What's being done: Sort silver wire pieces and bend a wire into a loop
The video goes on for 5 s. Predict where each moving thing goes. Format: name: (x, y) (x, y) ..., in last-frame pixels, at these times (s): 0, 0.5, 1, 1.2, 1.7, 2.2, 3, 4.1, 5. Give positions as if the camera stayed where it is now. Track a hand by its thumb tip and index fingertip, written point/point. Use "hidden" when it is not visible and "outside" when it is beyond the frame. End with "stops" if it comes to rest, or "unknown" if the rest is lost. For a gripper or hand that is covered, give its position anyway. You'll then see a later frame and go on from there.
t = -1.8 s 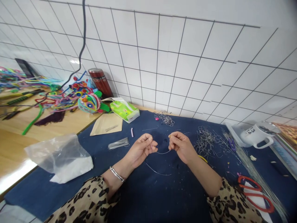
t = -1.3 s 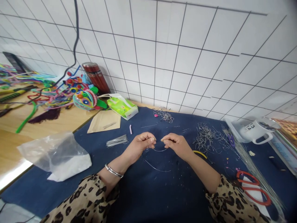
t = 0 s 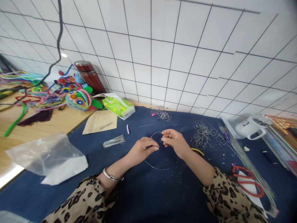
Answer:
silver wire with pink band: (155, 133) (155, 131) (155, 131) (150, 127) (152, 129) (154, 130) (158, 132) (160, 135) (161, 139)
yellow-handled pliers: (195, 151) (195, 151) (195, 151) (195, 151) (187, 151) (183, 149) (179, 150) (182, 149) (174, 159)
left hand: (158, 148)/(160, 148) (159, 149)/(161, 148) (158, 149)/(160, 146) (158, 149)/(162, 149) (158, 150)/(161, 151) (159, 152)/(161, 152) (160, 158)/(162, 159) (161, 160)/(163, 162) (155, 146)/(159, 141)
right hand: (163, 139)/(163, 134) (162, 140)/(163, 132) (163, 139)/(163, 132) (164, 139)/(162, 136) (187, 160)/(187, 147) (187, 157)/(183, 147) (180, 147)/(175, 151) (180, 150)/(175, 155) (174, 161)/(171, 165)

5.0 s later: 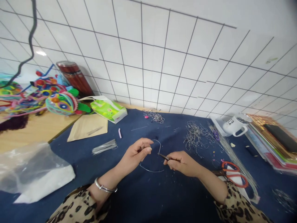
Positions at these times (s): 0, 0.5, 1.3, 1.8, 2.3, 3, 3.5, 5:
silver wire with pink band: (155, 141) (152, 149) (154, 148) (153, 153) (153, 153) (155, 152) (156, 152) (153, 155)
yellow-handled pliers: (168, 159) (164, 164) (169, 153) (162, 159) (162, 159) (165, 156) (165, 154) (179, 145)
left hand: (150, 149)/(153, 143) (154, 157)/(162, 151) (152, 150)/(157, 148) (150, 152)/(156, 147) (150, 153)/(157, 147) (154, 151)/(158, 150) (155, 152)/(159, 150) (141, 145)/(142, 160)
right hand: (168, 161)/(165, 165) (166, 166)/(163, 171) (168, 157)/(166, 155) (164, 162)/(161, 166) (163, 164)/(161, 168) (165, 160)/(165, 157) (167, 159)/(166, 153) (161, 154)/(156, 152)

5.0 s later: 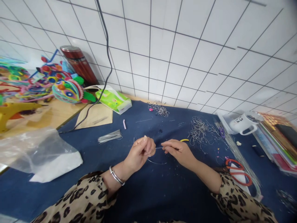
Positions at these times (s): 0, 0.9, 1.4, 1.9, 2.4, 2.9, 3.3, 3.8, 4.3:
silver wire with pink band: (159, 148) (163, 145) (164, 152) (163, 153) (163, 152) (162, 150) (162, 148) (161, 146) (160, 145)
left hand: (147, 137)/(147, 152) (151, 138)/(156, 145) (156, 142)/(158, 145) (161, 149)/(160, 152) (160, 148)/(160, 151) (160, 150)/(165, 149) (160, 153)/(167, 153) (160, 153)/(165, 154) (160, 151)/(163, 153)
right hand: (167, 148)/(161, 145) (174, 138)/(171, 137) (174, 141)/(170, 143) (169, 148)/(168, 150) (168, 149)/(167, 152) (166, 153)/(165, 154) (167, 154)/(163, 155) (167, 154)/(164, 154) (166, 152)/(163, 151)

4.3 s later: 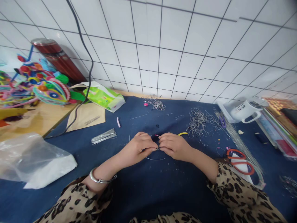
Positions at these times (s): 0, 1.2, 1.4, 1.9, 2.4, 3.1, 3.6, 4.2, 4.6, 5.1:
silver wire with pink band: (155, 142) (152, 135) (152, 135) (155, 137) stops
yellow-handled pliers: (182, 134) (175, 152) (171, 153) (171, 156) (171, 154) (172, 158) (173, 156) (173, 157) stops
left hand: (155, 149)/(159, 149) (151, 146)/(157, 144) (151, 145)/(156, 143) (153, 149)/(159, 146) (153, 149)/(159, 146) (155, 152)/(162, 150) (153, 150)/(160, 147) (153, 151)/(160, 149) stops
right hand: (162, 149)/(159, 147) (174, 153)/(175, 153) (168, 154)/(170, 156) (166, 157)/(169, 160) (168, 155)/(170, 154) (167, 159)/(168, 159) (168, 157)/(170, 158) (167, 159)/(170, 159) (167, 159)/(169, 160) (167, 160)/(170, 163)

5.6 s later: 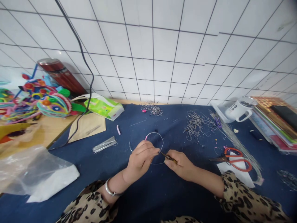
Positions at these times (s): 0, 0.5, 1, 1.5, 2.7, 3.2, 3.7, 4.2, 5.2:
silver wire with pink band: (155, 142) (155, 142) (152, 142) (154, 143) (157, 144) (157, 144) (158, 145) (160, 146) (160, 143)
left hand: (155, 154)/(161, 150) (156, 154)/(161, 151) (156, 153)/(160, 150) (156, 154)/(160, 152) (157, 156)/(161, 154) (158, 157)/(162, 155) (159, 156)/(162, 156) (159, 157)/(161, 158) (156, 155)/(161, 153)
right hand: (166, 161)/(171, 165) (167, 160)/(170, 162) (167, 158)/(170, 159) (168, 158)/(171, 159) (168, 159)/(173, 161) (167, 159)/(170, 158) (168, 158)/(171, 157) (167, 158)/(172, 158) (168, 158)/(173, 159)

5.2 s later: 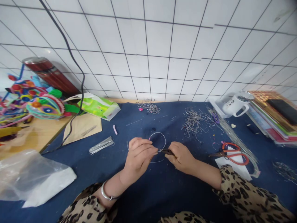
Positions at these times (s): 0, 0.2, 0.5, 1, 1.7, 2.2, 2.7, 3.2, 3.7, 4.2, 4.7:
silver wire with pink band: (157, 141) (158, 143) (160, 146) (161, 145) (161, 147) (161, 147) (161, 147) (159, 144) (157, 142) (157, 142) (159, 143)
yellow-handled pliers: (169, 152) (169, 151) (169, 151) (169, 150) (168, 151) (168, 151) (167, 152) (166, 152) (167, 151) (167, 152) (174, 143)
right hand: (166, 156)/(171, 157) (166, 155)/(170, 155) (166, 155)/(169, 153) (167, 153)/(171, 150) (166, 153)/(170, 150) (166, 154)/(170, 152) (165, 155)/(170, 154) (164, 155)/(169, 154) (165, 154)/(170, 153) (165, 155)/(170, 154) (169, 147)/(167, 149)

